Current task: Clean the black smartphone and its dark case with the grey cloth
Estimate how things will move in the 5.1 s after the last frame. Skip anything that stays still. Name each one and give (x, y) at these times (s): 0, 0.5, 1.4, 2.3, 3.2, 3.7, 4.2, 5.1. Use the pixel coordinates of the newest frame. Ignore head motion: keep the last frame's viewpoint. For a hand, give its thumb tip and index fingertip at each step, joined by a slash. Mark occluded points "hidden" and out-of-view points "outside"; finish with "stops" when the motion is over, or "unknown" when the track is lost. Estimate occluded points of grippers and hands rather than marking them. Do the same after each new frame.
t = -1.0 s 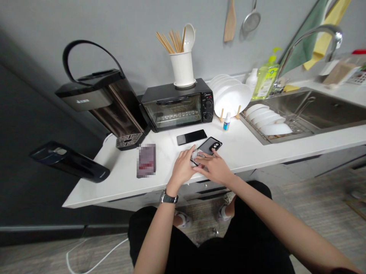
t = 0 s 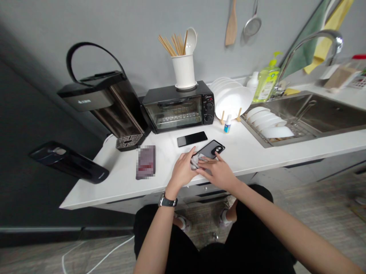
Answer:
grey cloth: (198, 160) (197, 159) (210, 153) (198, 157) (210, 145) (197, 160) (198, 161) (200, 157)
right hand: (196, 173)/(195, 167) (190, 173)/(192, 165) (213, 159)/(211, 152) (194, 170)/(194, 161) (208, 159)/(209, 149) (197, 172)/(197, 160) (199, 170)/(196, 162) (201, 164)/(199, 158)

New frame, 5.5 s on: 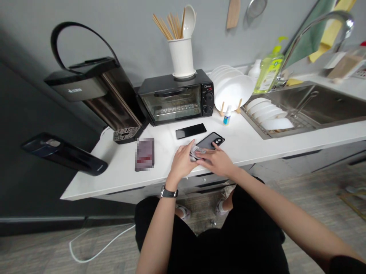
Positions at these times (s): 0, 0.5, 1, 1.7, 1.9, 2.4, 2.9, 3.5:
grey cloth: (196, 152) (207, 140) (212, 139) (213, 135) (195, 153) (204, 140) (198, 149) (202, 147)
right hand: (198, 162)/(196, 154) (207, 151)/(206, 143) (207, 153)/(212, 142) (206, 151)/(208, 141) (193, 165)/(194, 153) (199, 150)/(200, 143) (197, 162)/(197, 150) (206, 154)/(202, 154)

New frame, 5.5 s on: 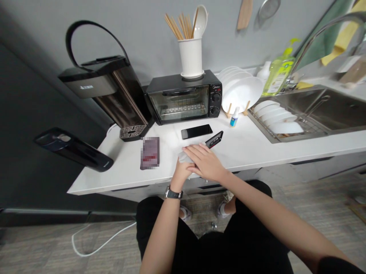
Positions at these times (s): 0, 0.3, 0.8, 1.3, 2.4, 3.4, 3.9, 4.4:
dark phone case with camera cutout: (209, 143) (204, 147) (203, 147) (208, 142) (211, 139) (210, 143) (203, 147) (206, 143)
grey cloth: (185, 157) (215, 136) (207, 140) (185, 155) (188, 154) (183, 160) (212, 137) (184, 152)
left hand: (195, 156)/(199, 156) (198, 150)/(199, 153) (197, 152)/(199, 156) (193, 157)/(196, 157) (192, 158)/(196, 159) (193, 158)/(196, 154) (202, 151)/(202, 154) (193, 155)/(196, 151)
right hand: (185, 168)/(183, 150) (206, 141)/(210, 134) (201, 149)/(204, 139) (179, 173)/(182, 152) (185, 146)/(190, 150) (182, 157)/(182, 156) (213, 127)/(214, 136) (180, 160)/(178, 159)

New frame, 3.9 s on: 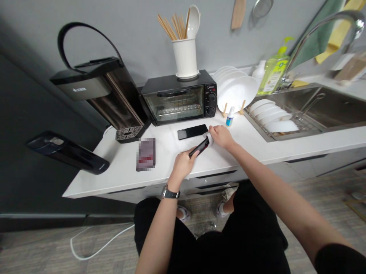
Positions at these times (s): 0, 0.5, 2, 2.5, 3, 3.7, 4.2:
dark phone case with camera cutout: (200, 148) (203, 143) (200, 144) (197, 149) (207, 141) (194, 152) (208, 137)
grey cloth: (209, 137) (180, 153) hidden hidden (180, 153) (194, 146) (186, 155)
left hand: (198, 151)/(198, 154) (190, 155)/(193, 152) (194, 154)/(195, 157) (196, 152)/(195, 159) (192, 157)/(194, 153) (195, 154)/(196, 158) (192, 156)/(194, 159)
right hand: (209, 127)/(210, 136) (176, 161)/(174, 160) (191, 145)/(191, 147) (201, 132)/(196, 136) (179, 156)/(180, 156) (196, 139)/(191, 144) (185, 150)/(190, 152)

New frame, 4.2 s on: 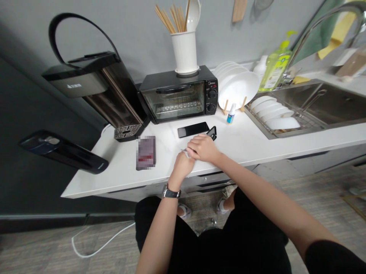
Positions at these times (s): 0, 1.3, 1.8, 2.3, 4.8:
dark phone case with camera cutout: (209, 135) (210, 135) (198, 148) (211, 137) hidden
grey cloth: (188, 153) hidden (200, 139) (194, 150) hidden
right hand: (186, 148)/(191, 150) (185, 151)/(188, 150) (201, 130)/(198, 136) (196, 145)/(195, 145) (184, 159)/(182, 152)

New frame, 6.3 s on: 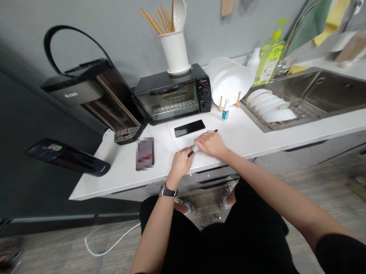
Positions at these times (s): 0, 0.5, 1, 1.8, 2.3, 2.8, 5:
dark phone case with camera cutout: (195, 150) (185, 133) (197, 133) (196, 133) (200, 129) (198, 133) hidden
grey cloth: (196, 148) (214, 128) (212, 130) (188, 118) (191, 117) (195, 117) (193, 123)
left hand: (193, 153)/(196, 153) (182, 128)/(178, 127) (199, 129)/(195, 127) (199, 130)/(200, 128) (203, 134)/(203, 129) (203, 133)/(203, 127) unknown
right hand: (195, 141)/(198, 144) (221, 116)/(223, 130) (214, 121)/(218, 131) (191, 119)/(185, 118) (190, 126)/(188, 117) (191, 125)/(190, 116) (189, 127)/(185, 119)

